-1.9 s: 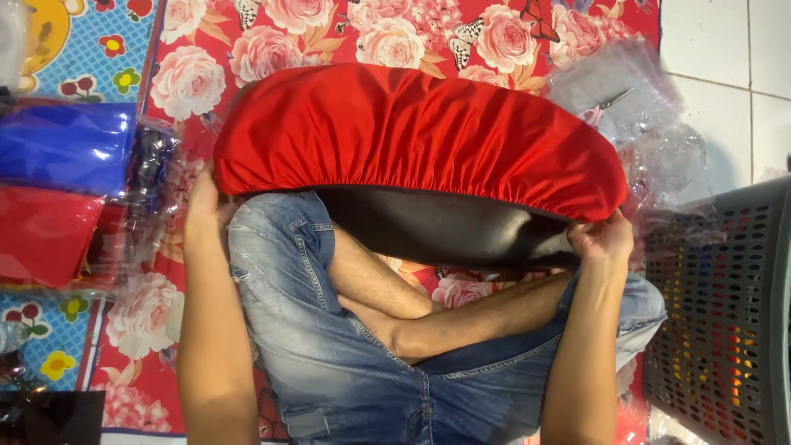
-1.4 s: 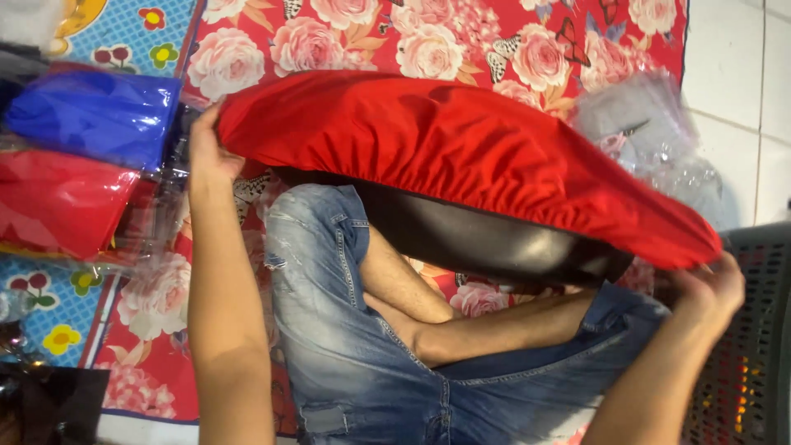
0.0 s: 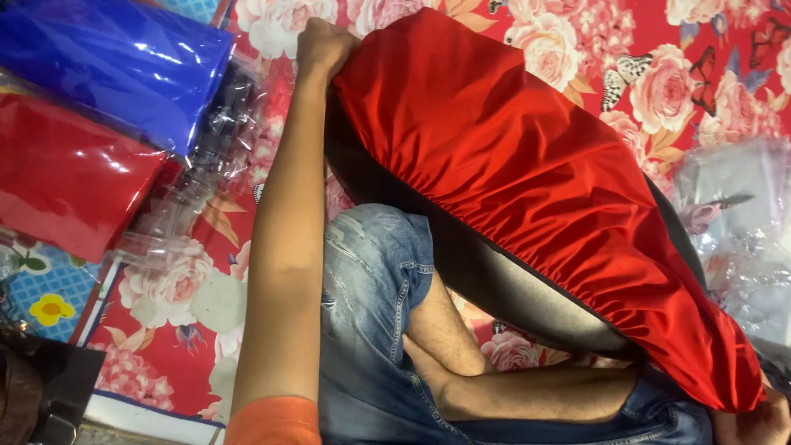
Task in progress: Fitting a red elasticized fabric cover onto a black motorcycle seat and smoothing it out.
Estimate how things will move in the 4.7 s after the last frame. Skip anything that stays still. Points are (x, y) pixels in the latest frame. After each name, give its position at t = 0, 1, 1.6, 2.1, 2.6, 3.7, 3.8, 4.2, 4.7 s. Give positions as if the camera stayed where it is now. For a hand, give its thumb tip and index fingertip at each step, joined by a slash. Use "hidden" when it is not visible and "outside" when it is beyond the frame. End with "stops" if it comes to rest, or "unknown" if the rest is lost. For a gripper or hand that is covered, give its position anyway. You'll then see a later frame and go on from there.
red elasticized fabric seat cover: (525, 185) (533, 180) (535, 186) (515, 188) (522, 185) (537, 210) (546, 221) (575, 258) (591, 231)
left hand: (354, 45)/(353, 44) (309, 116)/(309, 113) (360, 54)/(362, 50) (348, 62)/(365, 56) (329, 83)/(318, 82) (305, 149)/(306, 138) (305, 150)/(305, 138) (282, 173)/(281, 164) (558, 304)/(572, 275)
right hand: (708, 391)/(746, 377) (758, 378)/(738, 356) (753, 382)/(737, 351) (741, 379)/(731, 353) (739, 376)/(720, 345) unknown

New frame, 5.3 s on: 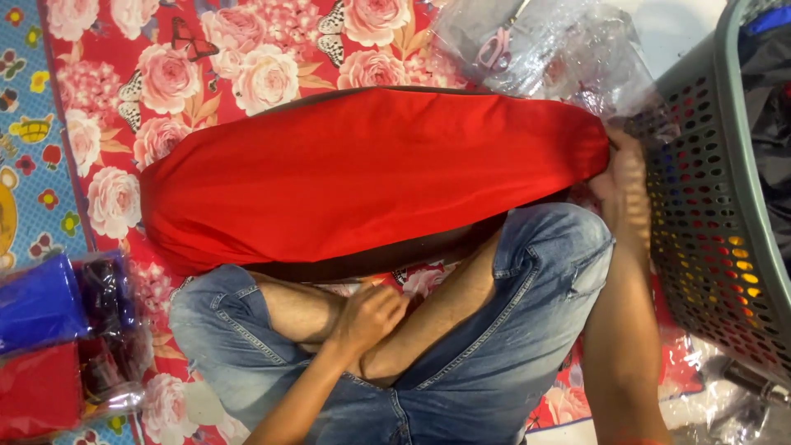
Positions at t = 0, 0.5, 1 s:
left hand: (410, 301)/(399, 306) (414, 255)/(412, 240) (158, 200)/(151, 201)
right hand: (608, 124)/(595, 123) (597, 146)/(584, 146) (588, 158)/(574, 156)

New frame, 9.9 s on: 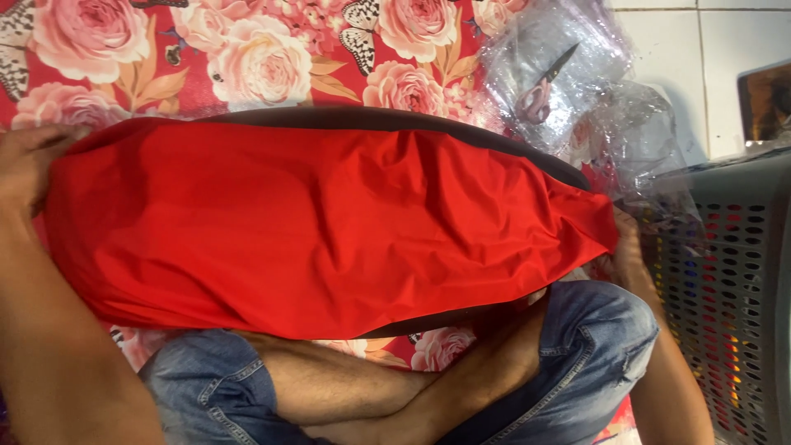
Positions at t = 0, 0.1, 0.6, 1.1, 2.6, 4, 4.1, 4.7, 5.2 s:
red elasticized fabric seat cover: (321, 225) (324, 222) (326, 222) (329, 220) (360, 200) (325, 121) (301, 111) (274, 140) (301, 156)
black motorcycle seat: (328, 222) (328, 222) (328, 222) (328, 222) (328, 222) (345, 265) (318, 265) (281, 277) (277, 300)
left hand: (83, 136)/(86, 131) (84, 133)/(87, 130) (83, 144)/(82, 133) (91, 129)/(82, 129) (18, 110)/(35, 127) (282, 290)/(252, 290) (248, 265)/(212, 275) (427, 330)/(405, 304) (525, 279)/(507, 275)
right hand: (605, 203)/(590, 203) (606, 206)/(591, 205) (606, 204)/(590, 205) (606, 201)/(591, 202) (616, 208)/(603, 202) (575, 192)/(570, 189) (565, 191)/(557, 184) (586, 191)/(579, 191) (543, 189)/(537, 195)

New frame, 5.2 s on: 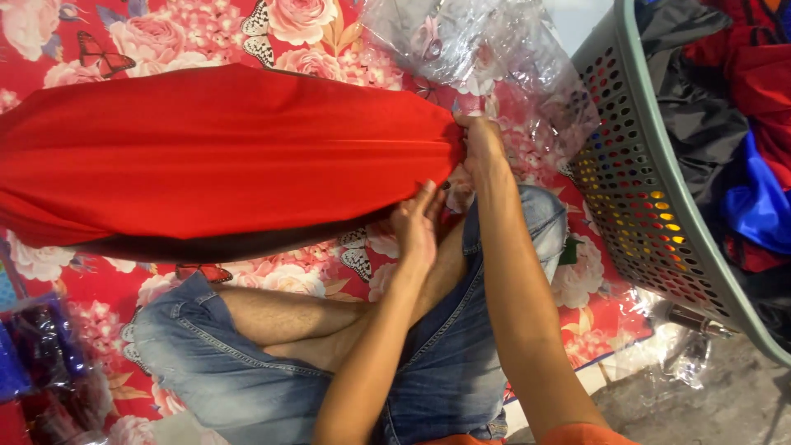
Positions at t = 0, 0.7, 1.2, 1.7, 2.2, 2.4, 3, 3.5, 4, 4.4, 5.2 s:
red elasticized fabric seat cover: (222, 151) (228, 148) (230, 150) (238, 155) (240, 162) (240, 159) (214, 156) (218, 153) (227, 149) (250, 147) (285, 119)
black motorcycle seat: (229, 245) (216, 243) (215, 247) (231, 246) (241, 245) (244, 245) (226, 244) (222, 246) (229, 241) (248, 235) (300, 229)
left hand: (429, 186)/(421, 191) (452, 202)/(432, 197) (446, 206)/(433, 209) (371, 208)/(372, 216) (330, 242)/(334, 232) (347, 240)/(351, 230) (364, 231)/(373, 230) (397, 229)/(396, 223) (416, 197)/(414, 194) (452, 82)/(439, 91) (439, 86)/(435, 84)
right hand: (454, 114)/(460, 123) (449, 118)/(454, 120) (449, 120)/(452, 124) (454, 114)/(457, 116) (455, 120)/(459, 126) (464, 118)/(469, 124) (452, 123)/(459, 128) (456, 124)/(454, 128) (468, 117)/(467, 121) (473, 110)/(473, 111) (464, 129)/(461, 136)

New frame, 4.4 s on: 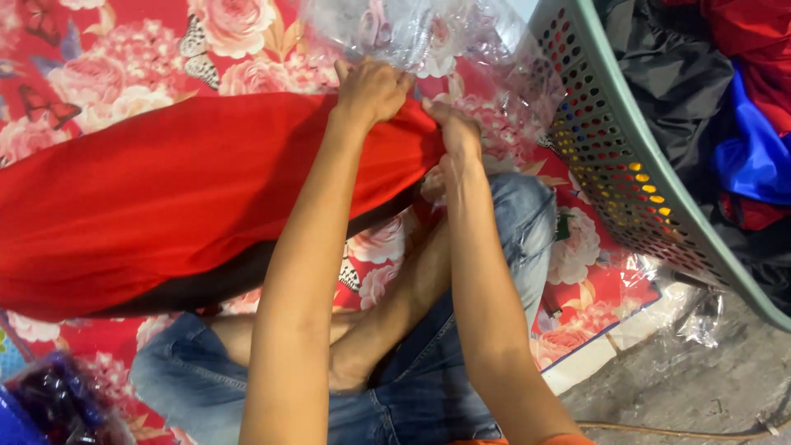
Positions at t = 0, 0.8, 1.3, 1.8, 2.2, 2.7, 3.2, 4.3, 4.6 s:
red elasticized fabric seat cover: (204, 192) (227, 161) (218, 166) (223, 158) (221, 182) (200, 190) (192, 195) (195, 198) (197, 199)
black motorcycle seat: (229, 272) (286, 241) (290, 247) (285, 248) (256, 271) (216, 285) (196, 298) (193, 306) (196, 310)
left hand: (404, 77)/(395, 87) (392, 83)/(389, 80) (389, 90)/(384, 88) (386, 81)/(375, 76) (395, 201)/(395, 211) (375, 205)/(377, 208) (411, 228)/(401, 225) (419, 210)/(414, 213) (413, 206)/(407, 206)
right hand: (431, 105)/(434, 104) (427, 125)/(426, 133) (430, 119)/(430, 124) (436, 123)/(429, 125) (432, 119)/(435, 121) (432, 118)/(438, 120) (420, 119)/(423, 124) (406, 118)/(410, 125) (403, 120)/(411, 126)

